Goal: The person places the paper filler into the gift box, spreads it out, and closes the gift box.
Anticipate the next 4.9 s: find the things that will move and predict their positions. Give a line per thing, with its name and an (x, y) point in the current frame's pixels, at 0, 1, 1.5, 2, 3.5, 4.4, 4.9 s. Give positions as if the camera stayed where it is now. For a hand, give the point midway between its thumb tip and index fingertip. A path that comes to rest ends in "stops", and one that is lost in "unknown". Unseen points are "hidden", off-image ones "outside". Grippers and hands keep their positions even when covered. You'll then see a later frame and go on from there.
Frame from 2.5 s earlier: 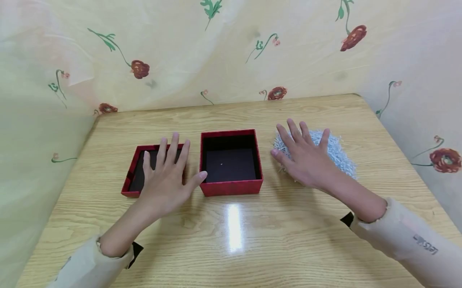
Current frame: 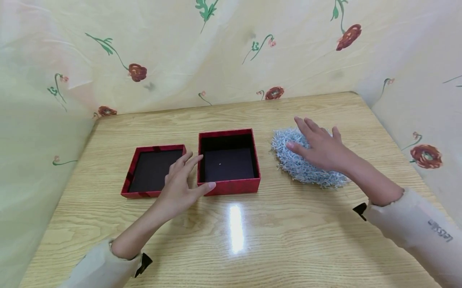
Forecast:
light blue shredded paper filler: (309, 158) (309, 158) (309, 158) (309, 158) (309, 155) (318, 143) (319, 142)
right hand: (299, 130) (307, 132) (307, 137) (306, 147) (314, 146) (322, 133) (325, 129)

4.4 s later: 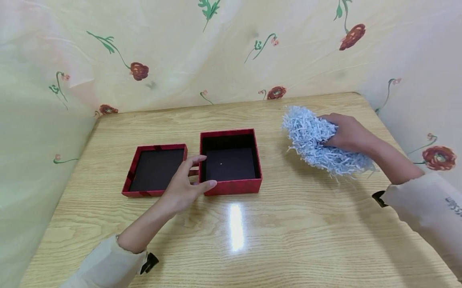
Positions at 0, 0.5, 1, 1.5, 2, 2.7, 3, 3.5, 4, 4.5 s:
light blue shredded paper filler: (321, 144) (323, 140) (325, 135) (321, 130) (315, 126) (301, 128) (296, 129) (287, 131) (280, 129) (274, 130)
right hand: (325, 133) (328, 129) (328, 122) (323, 117) (318, 115) (303, 116) (299, 118) (292, 120) (284, 119) (279, 119)

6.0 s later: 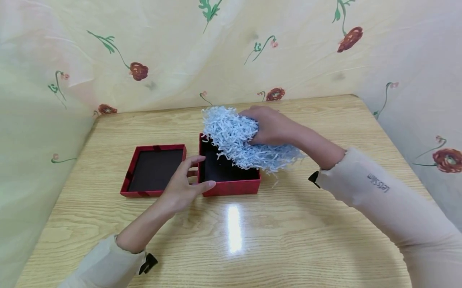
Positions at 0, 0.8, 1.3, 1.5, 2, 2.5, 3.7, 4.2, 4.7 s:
light blue shredded paper filler: (244, 142) (229, 151) (228, 159) stops
right hand: (249, 131) (233, 144) (227, 155) (227, 158) (226, 154) (232, 156) (216, 167) (216, 163) (234, 155)

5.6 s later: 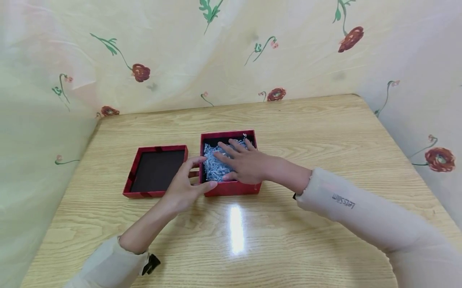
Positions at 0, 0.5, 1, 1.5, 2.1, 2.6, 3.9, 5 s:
left hand: (218, 170) (219, 169) (219, 168) (219, 169) (218, 170) (218, 170) (188, 162) (145, 148)

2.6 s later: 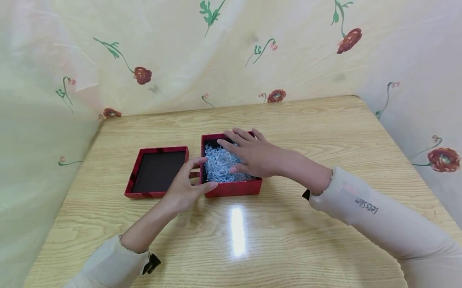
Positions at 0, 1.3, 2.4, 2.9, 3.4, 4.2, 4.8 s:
left hand: (218, 170) (188, 162) (146, 149) unknown

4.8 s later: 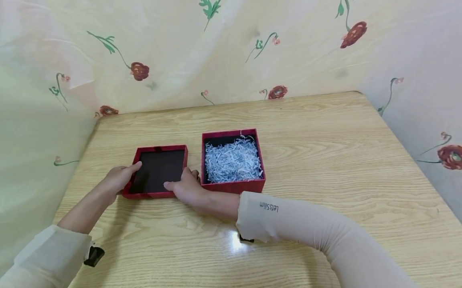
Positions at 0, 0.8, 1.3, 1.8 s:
red gift box lid with ribbon bow: (157, 171) (148, 166) (143, 154) (152, 136)
right hand: (182, 175) (172, 174) (164, 167) (181, 145)

